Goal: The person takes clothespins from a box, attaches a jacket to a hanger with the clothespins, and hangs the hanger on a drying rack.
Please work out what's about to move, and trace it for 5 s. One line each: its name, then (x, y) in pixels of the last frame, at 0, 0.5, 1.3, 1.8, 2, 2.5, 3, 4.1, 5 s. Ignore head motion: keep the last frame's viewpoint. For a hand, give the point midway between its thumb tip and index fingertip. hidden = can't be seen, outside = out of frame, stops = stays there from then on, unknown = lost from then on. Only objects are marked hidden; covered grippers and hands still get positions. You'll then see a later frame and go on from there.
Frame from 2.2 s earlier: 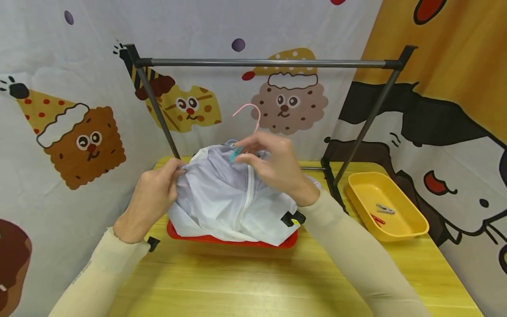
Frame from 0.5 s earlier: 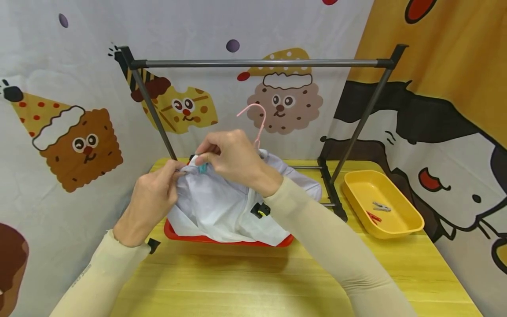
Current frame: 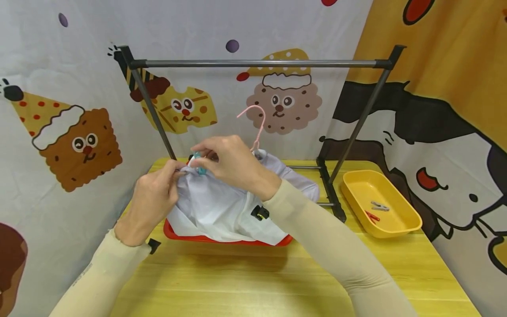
right hand: (193, 158) (193, 159) (204, 159) (230, 158) (244, 159) (282, 163) (308, 165) (336, 167) (351, 170)

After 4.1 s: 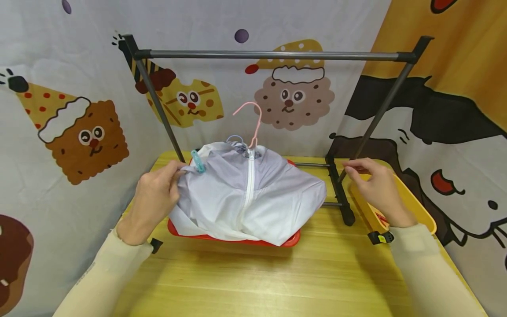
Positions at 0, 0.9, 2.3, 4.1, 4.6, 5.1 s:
gray clothespin: (394, 210) (394, 210) (394, 210) (378, 211) (377, 205) (374, 198)
right hand: (348, 168) (364, 170) (378, 181) (385, 210) (389, 207) unknown

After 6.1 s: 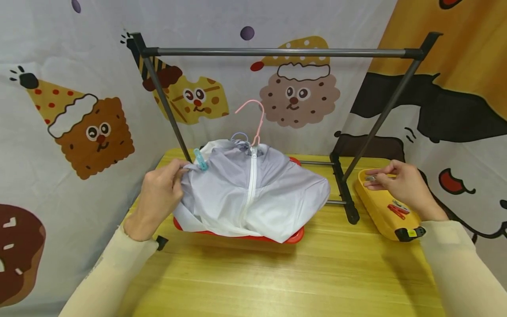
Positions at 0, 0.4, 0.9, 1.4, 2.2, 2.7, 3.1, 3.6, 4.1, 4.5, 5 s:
gray clothespin: (371, 179) (358, 174) (348, 169) (338, 169) (320, 161) (315, 161) (312, 162) (308, 164) (301, 165) stops
right hand: (380, 176) (365, 170) (351, 170) (344, 160) (327, 156) (324, 156) (322, 159) (327, 163) (317, 162) (308, 158) (308, 162)

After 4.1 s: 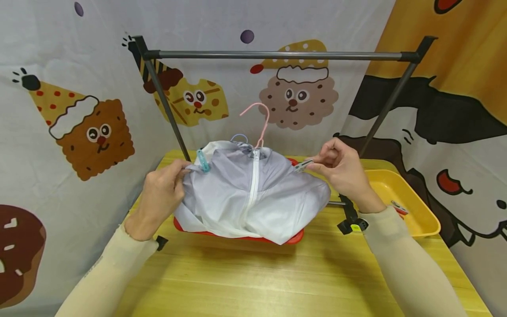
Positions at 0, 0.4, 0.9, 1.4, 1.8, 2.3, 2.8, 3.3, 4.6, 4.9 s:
lavender-white jacket on a pink hanger: (251, 190) (251, 190) (252, 190) (252, 190) (252, 190) (251, 189) (251, 189) (251, 187) (252, 181) (252, 179)
left hand: (188, 169) (188, 169) (188, 168) (189, 168) (188, 168) (187, 168) (185, 167) (186, 166) (184, 154) (184, 156)
right hand: (317, 163) (308, 159) (308, 163) (308, 161) (309, 167) (310, 184) (311, 183) (309, 176) (318, 170) (318, 168)

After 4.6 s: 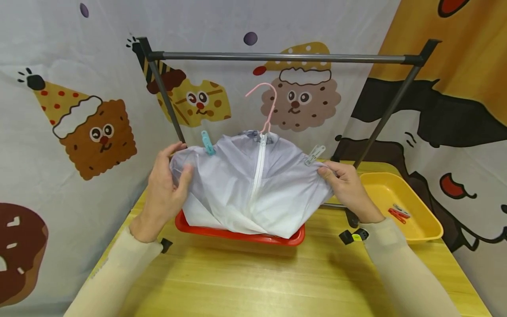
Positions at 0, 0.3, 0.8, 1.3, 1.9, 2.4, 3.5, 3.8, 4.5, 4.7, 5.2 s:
lavender-white jacket on a pink hanger: (253, 182) (253, 180) (253, 179) (257, 174) (260, 169) (264, 165) (270, 166) (272, 166) (275, 166) (275, 164) (278, 160)
pink patterned garment: hidden hidden hidden hidden hidden (186, 185) (186, 188) (188, 189) (183, 189) (179, 187) (170, 185)
red plastic basket: (240, 228) (240, 228) (240, 228) (240, 228) (240, 228) (240, 228) (240, 228) (240, 228) (236, 218) (231, 214) (221, 203)
left hand: (186, 155) (186, 157) (185, 160) (191, 161) (197, 165) (199, 169) (190, 188) (190, 192) (183, 193) (177, 192) (166, 192)
right hand: (319, 172) (320, 170) (322, 166) (326, 161) (333, 155) (338, 152) (346, 154) (347, 155) (352, 154) (353, 153) (356, 153)

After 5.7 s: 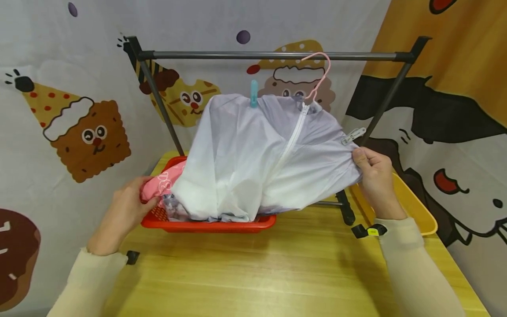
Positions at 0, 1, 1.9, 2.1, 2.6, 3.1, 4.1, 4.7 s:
lavender-white jacket on a pink hanger: (275, 156) (274, 160) (272, 166) (273, 166) (272, 165) (277, 164) (280, 169) (284, 162)
red plastic basket: (212, 200) (204, 199) (202, 203) stops
left hand: (156, 192) (148, 192) (146, 200) (144, 197) (179, 184) (227, 200) (227, 191) (235, 199)
right hand: (353, 152) (351, 155) (350, 158) (350, 158) (349, 158) (349, 159) (348, 164) (351, 161)

